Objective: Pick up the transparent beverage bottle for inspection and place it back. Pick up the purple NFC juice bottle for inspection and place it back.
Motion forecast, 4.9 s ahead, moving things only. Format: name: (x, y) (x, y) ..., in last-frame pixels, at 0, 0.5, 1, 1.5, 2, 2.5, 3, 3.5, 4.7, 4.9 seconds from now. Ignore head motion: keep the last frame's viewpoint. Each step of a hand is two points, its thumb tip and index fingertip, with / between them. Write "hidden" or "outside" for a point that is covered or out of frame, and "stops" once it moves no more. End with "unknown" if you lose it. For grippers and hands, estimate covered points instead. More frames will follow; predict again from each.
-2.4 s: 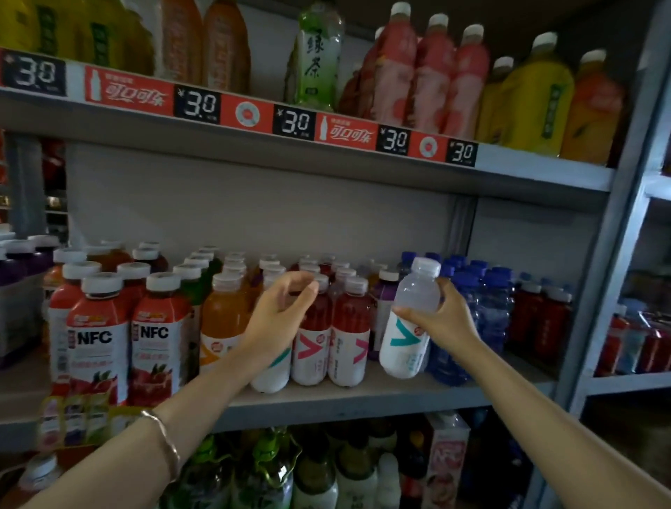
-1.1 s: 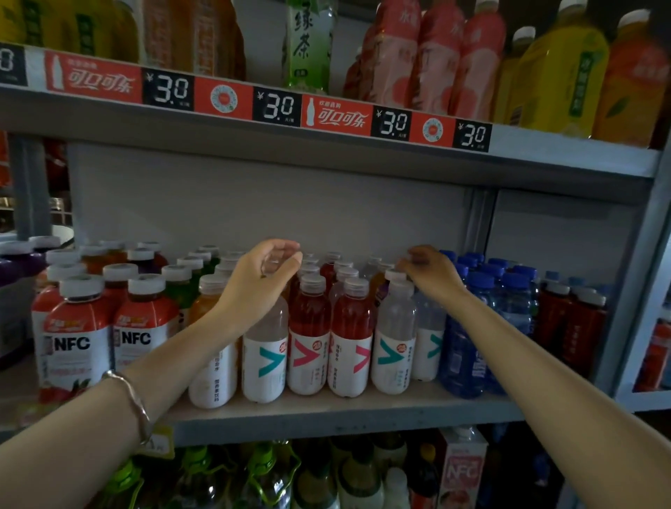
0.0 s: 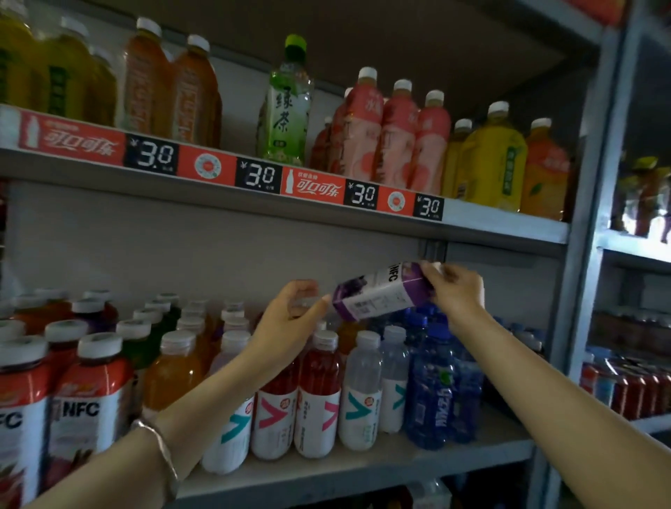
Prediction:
purple NFC juice bottle: (383, 292) (357, 405) hidden hidden outside outside outside outside stops
left hand: (329, 296)/(321, 280) (342, 371)/(348, 363) outside/(98, 432) outside unknown
right hand: (421, 261)/(426, 267) (428, 252)/(405, 244) (15, 293)/(96, 275) outside outside outside outside outside (66, 314)/(92, 312) (74, 304)/(100, 302)

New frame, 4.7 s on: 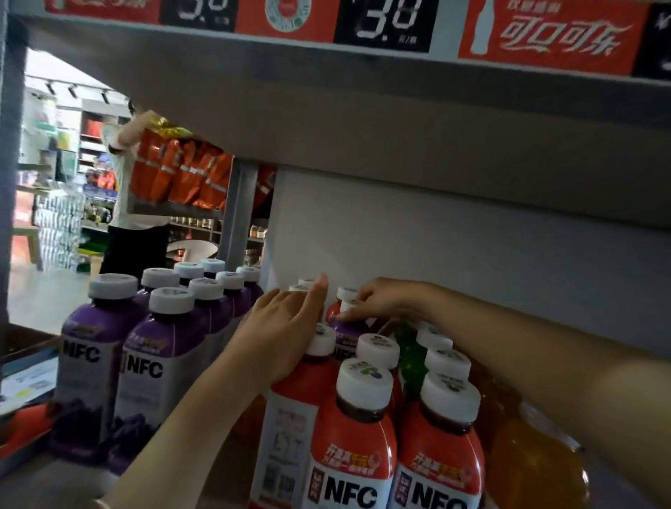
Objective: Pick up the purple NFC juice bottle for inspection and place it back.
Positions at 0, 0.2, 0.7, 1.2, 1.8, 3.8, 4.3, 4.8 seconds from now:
purple NFC juice bottle: (351, 333) (359, 324) (484, 256) hidden hidden (112, 399) (90, 348) (57, 392)
left hand: (303, 282)/(308, 266) (329, 337)/(305, 291) (435, 260)/(365, 227) unknown
right hand: (335, 315)/(349, 314) (347, 305)/(363, 305) (572, 231)/(551, 251) outside unknown

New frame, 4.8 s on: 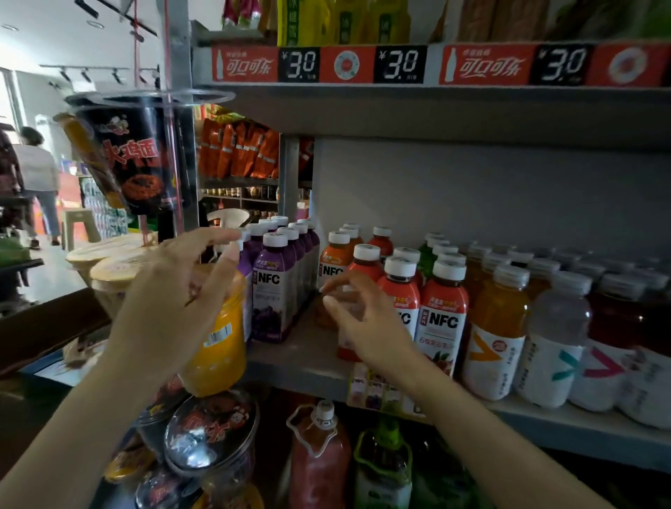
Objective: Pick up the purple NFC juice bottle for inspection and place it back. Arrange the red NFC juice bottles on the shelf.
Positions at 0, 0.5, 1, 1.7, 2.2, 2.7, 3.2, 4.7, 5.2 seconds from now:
red NFC juice bottle: (362, 285) (362, 285) (362, 285) (362, 285) (362, 285) (359, 253) (370, 163) (382, 237) (376, 254)
left hand: (244, 243)/(243, 229) (388, 270)/(384, 241) (401, 268)/(408, 256) (311, 237)/(345, 236) (317, 234)/(353, 247) (353, 278)/(351, 265) (379, 227)/(360, 234) (316, 242)/(325, 237) (312, 262)/(327, 248)
right hand: (322, 297)/(320, 290) (466, 298)/(468, 254) (465, 259)/(441, 262) (470, 224)/(443, 268) (396, 210)/(386, 218) (354, 250)/(346, 236) (371, 142)/(360, 151) (374, 251)/(382, 237) (372, 269)/(379, 251)

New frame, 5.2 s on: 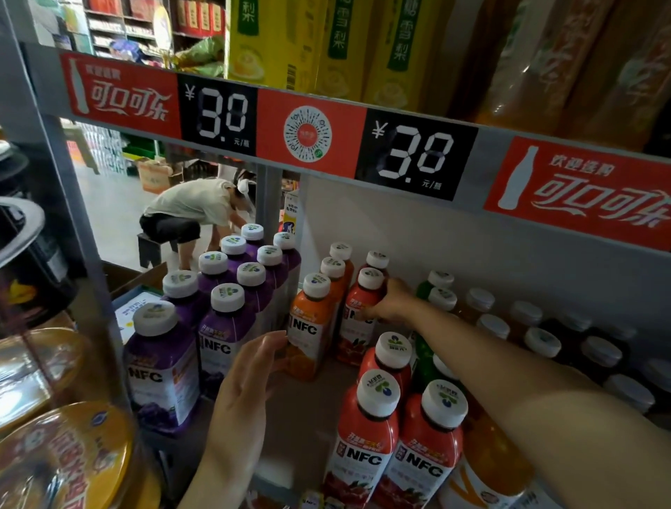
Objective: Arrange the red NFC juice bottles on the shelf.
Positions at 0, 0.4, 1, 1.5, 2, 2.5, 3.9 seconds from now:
red NFC juice bottle: (389, 362) (389, 362) (386, 357) (343, 318) (317, 372) (318, 343) (361, 344)
left hand: (267, 348)/(286, 340) (279, 342)/(306, 331) (313, 345)/(334, 343) (351, 378)/(314, 316) (351, 441)/(312, 362) (352, 397)/(311, 329) (324, 389)/(306, 353)
right hand: (355, 318)/(369, 285) (368, 303)/(380, 285) (378, 350)/(368, 316) (393, 250)/(383, 224) (358, 256)/(338, 244) (326, 316)/(320, 299) (355, 347)/(372, 307)

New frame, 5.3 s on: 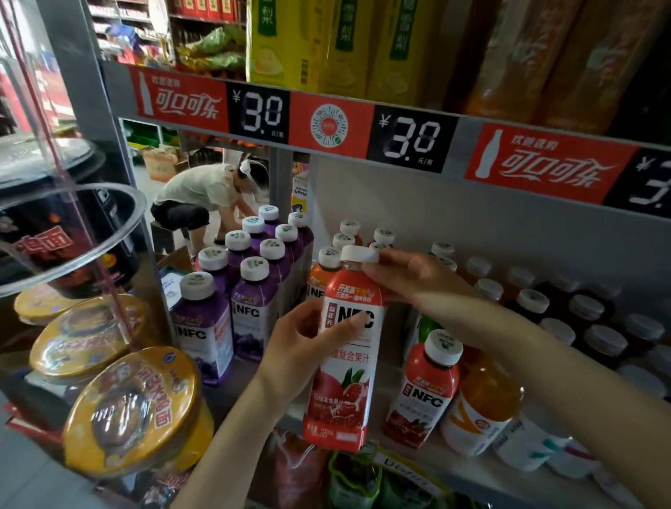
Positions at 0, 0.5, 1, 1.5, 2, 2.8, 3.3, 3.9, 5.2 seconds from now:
red NFC juice bottle: (346, 348) (359, 335) (371, 334) (365, 327) (365, 326) (376, 316) stops
red NFC juice bottle: (425, 390) (425, 390) (425, 390) (425, 390) (425, 390) (422, 404) (423, 398) (423, 397) (357, 359)
left hand: (358, 328)/(353, 315) (373, 355)/(355, 313) (397, 361)/(369, 302) (380, 359)/(359, 300) (381, 361)/(354, 302) (424, 406)/(434, 384) (444, 421)/(425, 382) (453, 417)/(430, 367) (383, 390)/(352, 325)
right hand: (362, 265)/(353, 251) (362, 306)/(365, 274) (367, 294)/(374, 271) (363, 264)/(367, 277) (382, 262)/(380, 262) (444, 386)/(441, 353) (436, 432)/(426, 394) (449, 458)/(448, 388) (347, 393)/(361, 359)

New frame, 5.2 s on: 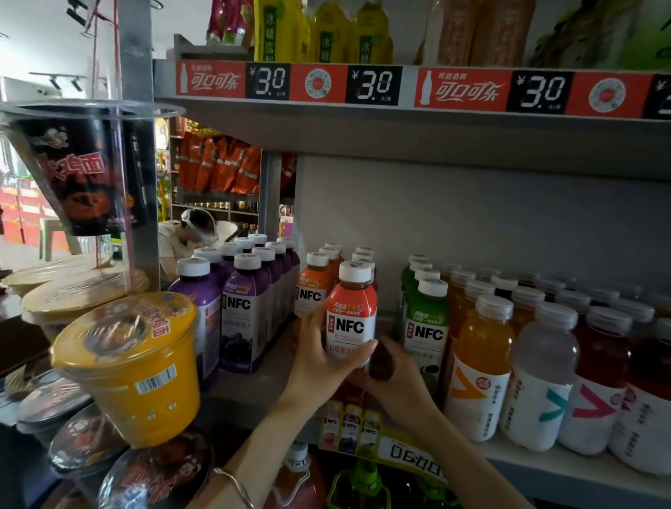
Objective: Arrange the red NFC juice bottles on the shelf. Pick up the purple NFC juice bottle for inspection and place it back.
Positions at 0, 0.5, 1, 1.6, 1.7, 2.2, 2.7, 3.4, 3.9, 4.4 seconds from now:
purple NFC juice bottle: hidden hidden hidden hidden hidden hidden (501, 294) (532, 270) (628, 253) outside
left hand: (379, 347)/(343, 296) (377, 362)/(341, 309) (376, 364)/(343, 312) (419, 338)/(347, 282) (438, 330)/(367, 272) (556, 318)/(505, 268) (484, 292)/(477, 279) (492, 304)/(497, 272) (600, 288)/(568, 208) outside/(668, 347)
right hand: (343, 372)/(354, 337) (345, 389)/(360, 355) (346, 388)/(361, 358) (467, 376)/(472, 348) (504, 380)/(510, 354) (634, 331)/(629, 304) (494, 271)/(507, 282) (543, 224)/(554, 245) outside outside

